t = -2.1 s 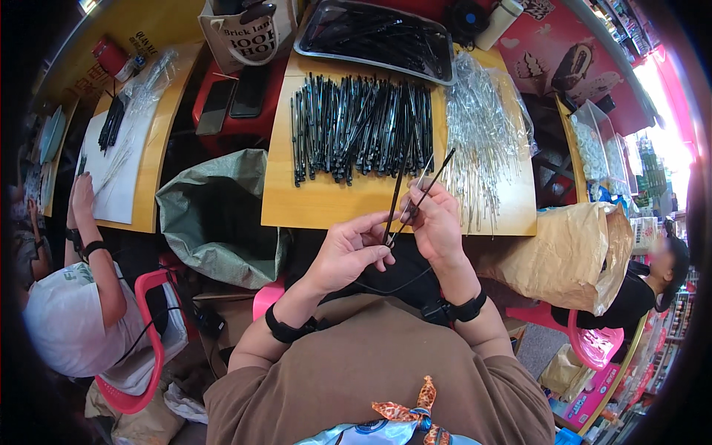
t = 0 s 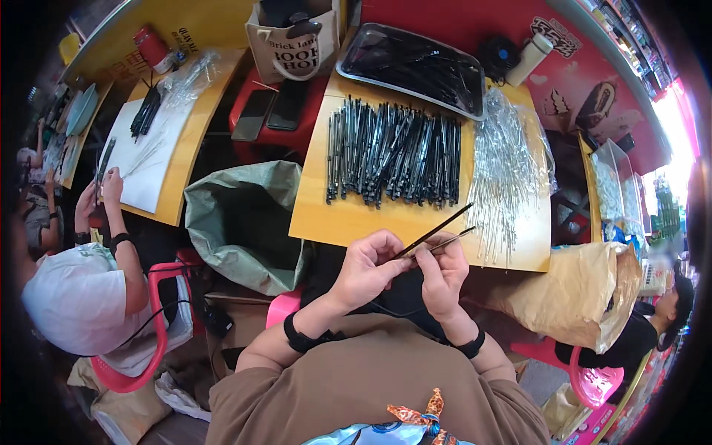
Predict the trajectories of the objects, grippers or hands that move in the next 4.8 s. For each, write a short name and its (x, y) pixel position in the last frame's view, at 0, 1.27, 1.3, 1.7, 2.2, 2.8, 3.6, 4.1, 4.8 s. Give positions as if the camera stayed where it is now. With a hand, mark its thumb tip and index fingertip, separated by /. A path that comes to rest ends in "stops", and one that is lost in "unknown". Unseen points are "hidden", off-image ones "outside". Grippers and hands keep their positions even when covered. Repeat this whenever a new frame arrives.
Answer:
black hinged umbrella rib: hidden hidden hidden (458, 86) (426, 235) (413, 215) (421, 227) stops
thin silver wire: hidden hidden hidden hidden hidden (483, 224) (495, 231) (496, 231) (437, 223)
left hand: (407, 262)/(401, 256) (338, 176)/(328, 151) (338, 177)/(328, 152) (343, 173)/(329, 151) (417, 251)/(429, 235) (406, 254)/(408, 245) (404, 270)/(406, 259) (402, 270)/(406, 257) unknown
right hand: (421, 250)/(426, 237) (460, 90)/(460, 81) (466, 90)/(467, 80) (477, 105)/(480, 98) (434, 262)/(436, 236) (489, 242)/(493, 240) (505, 239)/(507, 234) (489, 234)/(488, 234) (431, 226)/(428, 228)

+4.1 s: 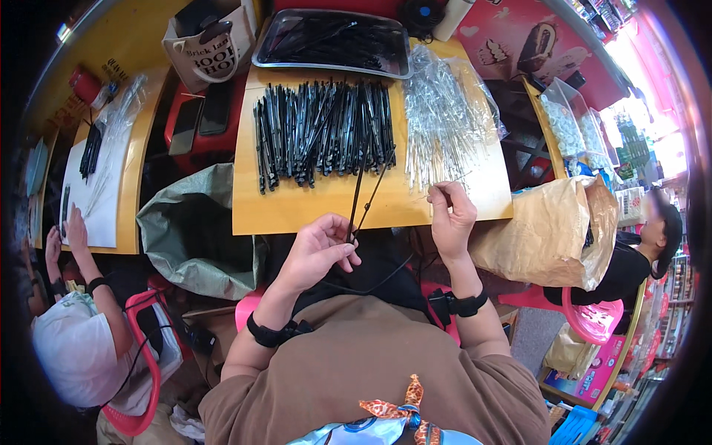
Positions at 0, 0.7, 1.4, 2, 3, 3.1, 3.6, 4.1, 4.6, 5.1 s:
black hinged umbrella rib: (359, 198) (359, 198) (362, 198) (370, 209) (361, 205) (356, 204) (237, 145) (258, 134) hidden hidden
thin silver wire: (445, 187) (378, 191) (381, 199) (379, 212) (376, 214) (372, 212) hidden hidden hidden hidden
right hand: (437, 192)/(437, 191) (372, 195)/(371, 198) (370, 192)/(369, 197) (418, 167)/(410, 178) (384, 202)/(386, 187) (354, 226)/(357, 208) (353, 204)/(353, 177) (397, 65)/(397, 59) (393, 58)/(393, 54) (405, 60)/(405, 57)

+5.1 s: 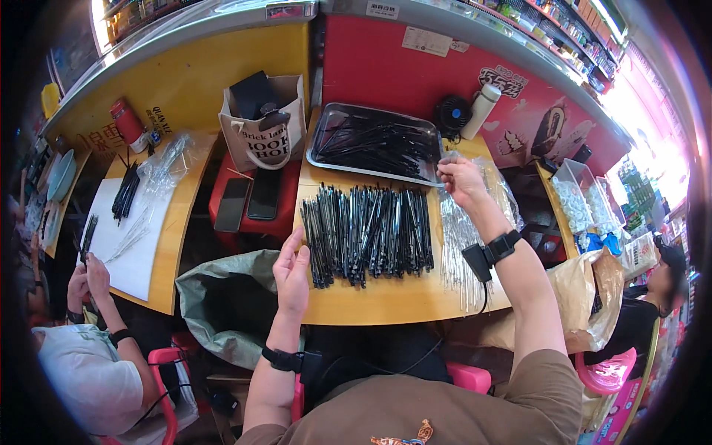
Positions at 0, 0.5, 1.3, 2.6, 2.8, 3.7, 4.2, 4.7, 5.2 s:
black hinged umbrella rib: (414, 159) (424, 153) (453, 318) (413, 300) (413, 300) (413, 300) (410, 299) (431, 294) (497, 318)
left hand: (305, 249)/(302, 229) (303, 246)/(302, 229) (429, 327)/(438, 322) (407, 341)/(413, 326) (407, 342)/(411, 326) (406, 342)/(412, 324) (402, 343)/(407, 326) (417, 344)/(422, 331) (466, 350)/(470, 345)
right hand: (439, 167)/(440, 164) (454, 159)/(452, 156) (505, 277)/(495, 283) (466, 320)/(464, 309) (468, 319)/(466, 308) (489, 306)/(492, 301) (493, 238)/(491, 237) (498, 238)/(495, 237) (490, 242)/(490, 237)

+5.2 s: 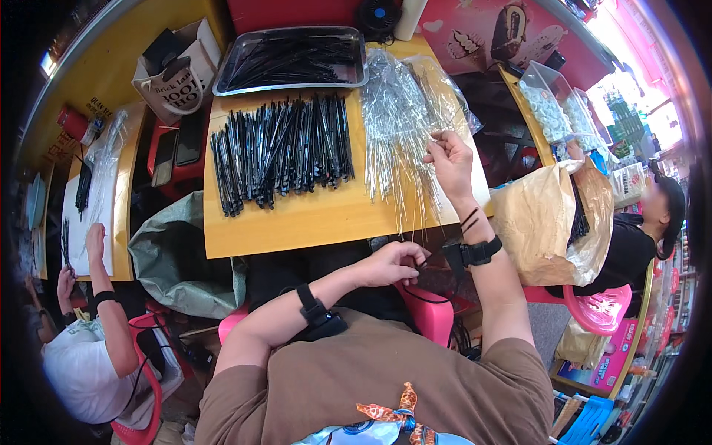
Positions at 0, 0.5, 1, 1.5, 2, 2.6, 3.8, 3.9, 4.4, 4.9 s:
black hinged umbrella rib: (451, 236) (450, 204) (438, 180) (446, 180) (455, 195) (443, 203) (443, 204) (443, 204) (391, 193) (329, 198)
thin silver wire: (419, 135) (408, 132) (406, 132) (409, 137) (426, 133) (466, 152) (436, 165) (436, 164) (483, 163) (444, 167)
left hand: (416, 275)/(420, 269) (432, 252)/(436, 247) (431, 230)/(434, 223) (434, 230)/(438, 225) (433, 241)/(434, 233) (415, 250)/(416, 241) (414, 255)/(415, 245) (413, 253)/(415, 243) (376, 248)/(379, 241) (330, 241)/(332, 232)
right hand: (431, 144)/(431, 139) (417, 138)/(418, 131) (413, 135)/(415, 137) (414, 143)/(415, 141) (433, 137)/(431, 138) (450, 152)/(448, 148) (446, 166)/(443, 159) (446, 165)/(443, 158) (478, 164)/(472, 159) (411, 281)/(406, 281)

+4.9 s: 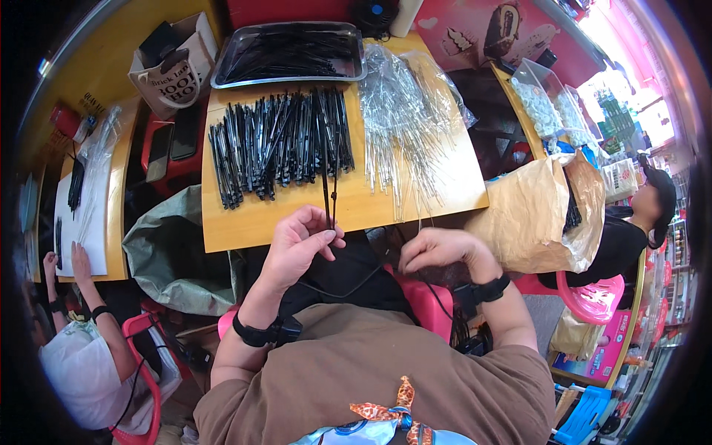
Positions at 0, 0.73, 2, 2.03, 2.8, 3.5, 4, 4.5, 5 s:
black hinged umbrella rib: (329, 189) (305, 195) (300, 194) (300, 194) (321, 206) (310, 208) (290, 208) hidden hidden
thin silver wire: (441, 158) (364, 169) (328, 183) (328, 183) (330, 207) (327, 208) hidden hidden hidden
left hand: (331, 232)/(333, 223) (315, 240)/(312, 224) (308, 243)/(306, 207) (308, 242)/(306, 207) (288, 254)/(298, 232) (306, 233)/(298, 230) (288, 230)/(283, 223) (225, 182)/(211, 166) (255, 154)/(235, 139)
right hand: (411, 271)/(406, 272) (352, 185)/(348, 179) (324, 195)/(319, 193) (324, 194)/(319, 193) (358, 163)/(347, 174) (338, 188)/(334, 182) (300, 210)/(299, 196) (322, 184)/(325, 167) (323, 151)/(332, 129)

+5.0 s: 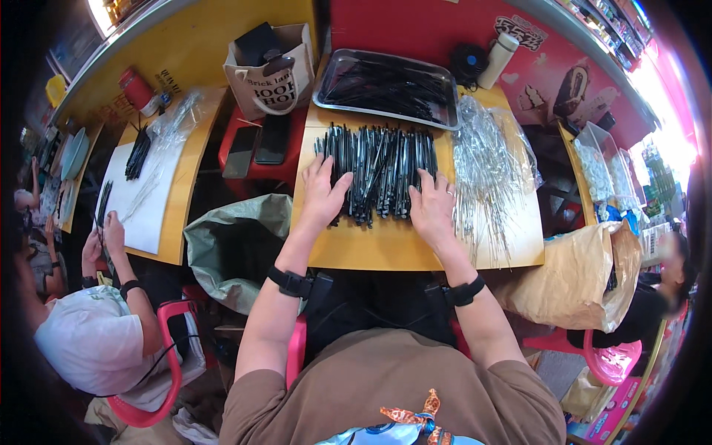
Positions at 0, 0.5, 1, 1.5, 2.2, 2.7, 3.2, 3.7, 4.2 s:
black hinged umbrella rib: hidden hidden hidden hidden (418, 108) (391, 215) (384, 218) (392, 223) (399, 224)
left hand: (348, 178)/(328, 159) (339, 172)/(322, 144) (330, 195)/(315, 174) (324, 206)/(309, 185) (330, 207)/(314, 189) (409, 256)/(408, 239) (388, 254)/(393, 249) (392, 263)/(398, 255) (397, 267)/(403, 255)
right hand: (413, 190)/(424, 171) (455, 208)/(464, 187) (453, 215)/(449, 198) (451, 140)/(448, 134) (447, 119)/(447, 120) (414, 259)/(411, 252) (487, 263)/(485, 253) (476, 258)/(473, 248) (514, 203)/(513, 201)

